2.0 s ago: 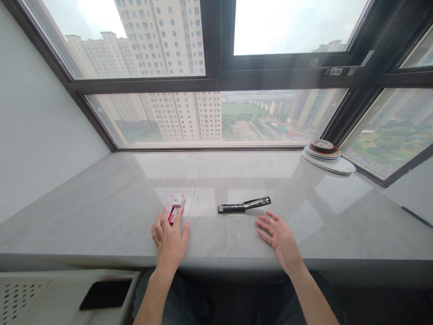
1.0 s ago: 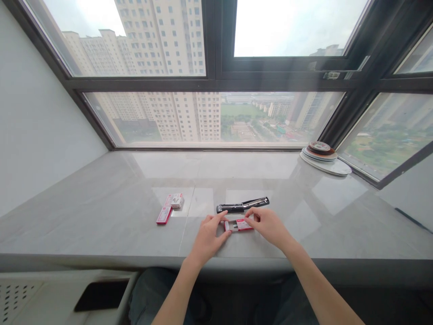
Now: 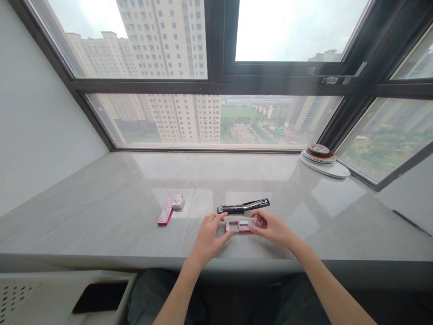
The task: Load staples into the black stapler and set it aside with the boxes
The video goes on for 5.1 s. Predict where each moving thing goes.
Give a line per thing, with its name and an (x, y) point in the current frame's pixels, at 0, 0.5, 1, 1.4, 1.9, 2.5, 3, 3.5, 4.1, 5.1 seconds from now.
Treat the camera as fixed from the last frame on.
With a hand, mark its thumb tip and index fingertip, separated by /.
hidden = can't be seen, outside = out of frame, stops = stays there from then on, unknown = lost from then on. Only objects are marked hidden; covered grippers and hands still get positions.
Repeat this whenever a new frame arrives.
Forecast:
black stapler: (243, 208) (243, 208) (249, 215) (248, 215) (247, 216) (234, 214) (246, 212) (251, 217) (240, 219) (240, 220)
pink staple box: (241, 226) (240, 228) (239, 231) (239, 231) (239, 231) (239, 231) (242, 230) (219, 224) (231, 226) (232, 231)
pink staple box: (165, 217) (165, 217) (165, 217) (165, 217) (165, 217) (165, 217) (165, 217) (165, 217) (165, 217) (205, 229)
left hand: (229, 230)/(228, 215) (222, 215)/(219, 210) (229, 225)/(227, 217) (228, 224)/(226, 217) (228, 224)/(226, 217) (228, 224)/(227, 216) (230, 233)/(247, 223) (227, 236)/(227, 215) (239, 240)/(235, 215) (210, 237)/(208, 220)
right hand: (252, 229)/(251, 222) (239, 228)/(238, 221) (232, 217)/(230, 216) (231, 219)/(228, 216) (245, 221)/(244, 223) (233, 215)/(234, 211) (241, 208)/(243, 207) (251, 211)/(246, 214) (240, 213)/(237, 217) (240, 213)/(240, 213)

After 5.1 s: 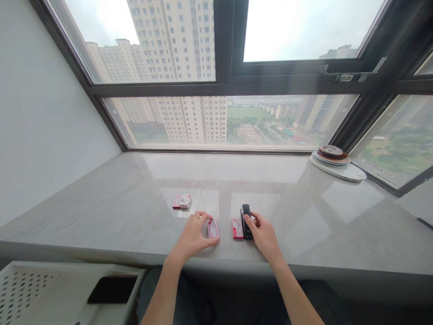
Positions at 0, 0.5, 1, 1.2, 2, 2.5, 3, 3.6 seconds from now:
black stapler: (247, 221) (248, 222) (248, 221) (247, 221) (249, 222) (249, 221) (249, 222) (303, 214)
pink staple box: (237, 229) (237, 229) (237, 229) (237, 229) (237, 229) (242, 234) (242, 235) (300, 227)
pink staple box: (212, 229) (240, 227) (240, 227) (240, 227) (240, 227) (241, 229) (241, 231) (299, 224)
pink staple box: (177, 202) (177, 202) (178, 200) (178, 214) (241, 224) (241, 223) (241, 225) (297, 218)
small white patterned box: (185, 201) (185, 201) (185, 201) (185, 201) (185, 201) (215, 203) (238, 210) (287, 204)
left hand: (217, 237)/(215, 221) (246, 242)/(245, 218) (178, 202)/(182, 193) (179, 221)/(182, 207) (232, 218)/(230, 206) (217, 199)/(217, 201) (240, 209)/(240, 206) (291, 204)/(276, 195)
right hand: (248, 215)/(247, 214) (250, 216)/(248, 216) (248, 215)/(248, 216) (248, 215)/(248, 216) (256, 218)/(254, 215) (245, 241)/(245, 222) (245, 241)/(243, 221) (300, 231)/(300, 226)

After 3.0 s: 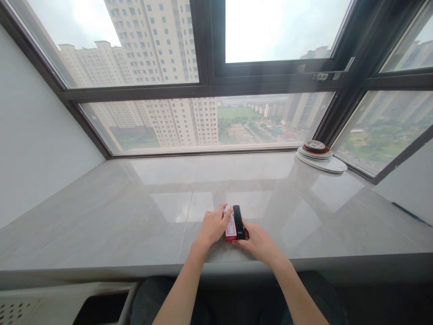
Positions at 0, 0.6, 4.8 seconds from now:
black stapler: (239, 222) (290, 210) (305, 208)
pink staple box: (231, 237) (287, 223) (298, 219)
pink staple box: (231, 232) (286, 219) (298, 215)
pink staple box: (231, 227) (285, 214) (299, 211)
small white patterned box: (228, 211) (275, 201) (288, 200)
left hand: (230, 210)/(230, 207) (279, 201)/(265, 193) unknown
right hand: (236, 242)/(234, 222) (288, 227)/(288, 222) (239, 225)/(237, 211)

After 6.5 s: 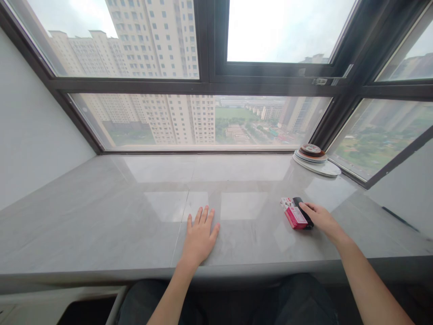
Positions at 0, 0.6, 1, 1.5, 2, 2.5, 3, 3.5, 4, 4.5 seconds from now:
black stapler: (303, 212) (227, 215) (246, 218) (249, 224) (247, 223) (247, 225) (223, 223) (233, 220) stops
pink staple box: (296, 222) (219, 228) (215, 227) (210, 226) (210, 226) (210, 224) (226, 241) stops
pink staple box: (296, 218) (219, 223) (216, 223) (176, 211) stops
pink staple box: (297, 214) (218, 218) (216, 218) (175, 207) (165, 231) stops
small white patterned box: (287, 203) (215, 206) (206, 203) stops
left hand: (217, 226)/(216, 211) (208, 218)/(210, 211) (220, 221)/(207, 206) (179, 207)/(170, 199) (172, 229)/(167, 224) (217, 225)/(208, 210) (228, 247)/(227, 228) (220, 249)/(219, 226) (219, 248)/(218, 235) (213, 247)/(214, 237)
right hand: (300, 203)/(300, 205) (227, 208)/(225, 215) (246, 210)/(243, 215) (250, 215)/(247, 218) (248, 215)/(246, 215) (245, 220)/(248, 214) (223, 224)/(218, 216) (258, 208)/(251, 208) (231, 235)/(234, 246) (234, 228)/(234, 226)

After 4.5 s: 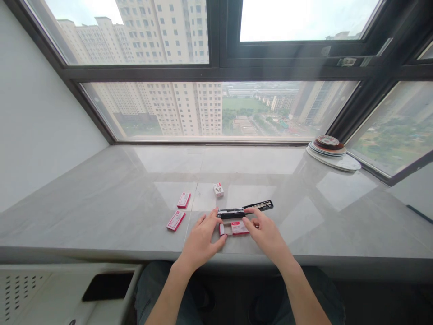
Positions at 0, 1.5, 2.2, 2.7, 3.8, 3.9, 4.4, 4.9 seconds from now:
black stapler: (245, 210) (245, 210) (243, 210) (227, 212) (240, 217) (241, 217) (248, 216) (201, 213)
pink staple box: (235, 228) (237, 228) (232, 229) (232, 229) (203, 208) hidden hidden hidden
small white patterned box: (219, 190) (219, 190) (219, 190) (219, 190) (219, 190) (219, 190) (220, 197) (192, 202)
left hand: (224, 236)/(225, 226) (218, 224)/(216, 234) (230, 225)/(228, 215) (236, 230)/(231, 226) (208, 205)/(200, 188) (214, 203)/(207, 187) (226, 208)/(226, 195) (195, 214)/(198, 200)
right hand: (245, 219)/(245, 217) (251, 226)/(255, 235) (258, 206)/(257, 201) (227, 212)/(227, 207) (237, 212)/(236, 213) (238, 212)/(238, 217) (247, 212)/(244, 212) (201, 212)/(198, 213)

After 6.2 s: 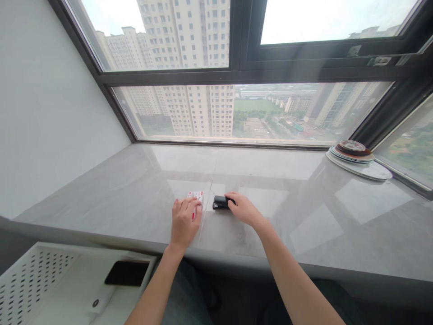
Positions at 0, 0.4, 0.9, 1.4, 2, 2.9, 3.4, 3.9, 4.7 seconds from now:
black stapler: (223, 203) (212, 204) (202, 201) stops
left hand: (200, 208)/(205, 202) (198, 202)/(203, 192) (192, 201)/(200, 192) (192, 201)/(199, 191) (238, 224)/(241, 210) unknown
right hand: (228, 202)/(222, 199) (211, 203)/(210, 204) (201, 211)/(202, 209) (201, 209)/(201, 208) (263, 223)/(261, 207) unknown

